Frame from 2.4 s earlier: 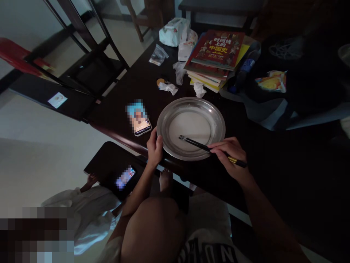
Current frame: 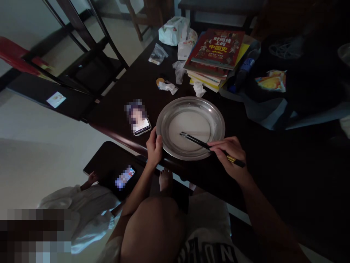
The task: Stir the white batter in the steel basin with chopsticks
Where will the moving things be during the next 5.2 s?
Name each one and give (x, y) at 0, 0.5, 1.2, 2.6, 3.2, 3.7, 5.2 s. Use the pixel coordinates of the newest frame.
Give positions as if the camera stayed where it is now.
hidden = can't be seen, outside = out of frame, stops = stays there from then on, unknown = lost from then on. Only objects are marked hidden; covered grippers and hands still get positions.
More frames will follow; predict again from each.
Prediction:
pair of black chopsticks with gold bands: (213, 148) (219, 151) (218, 151) (217, 152) (220, 150) (211, 150) (211, 150)

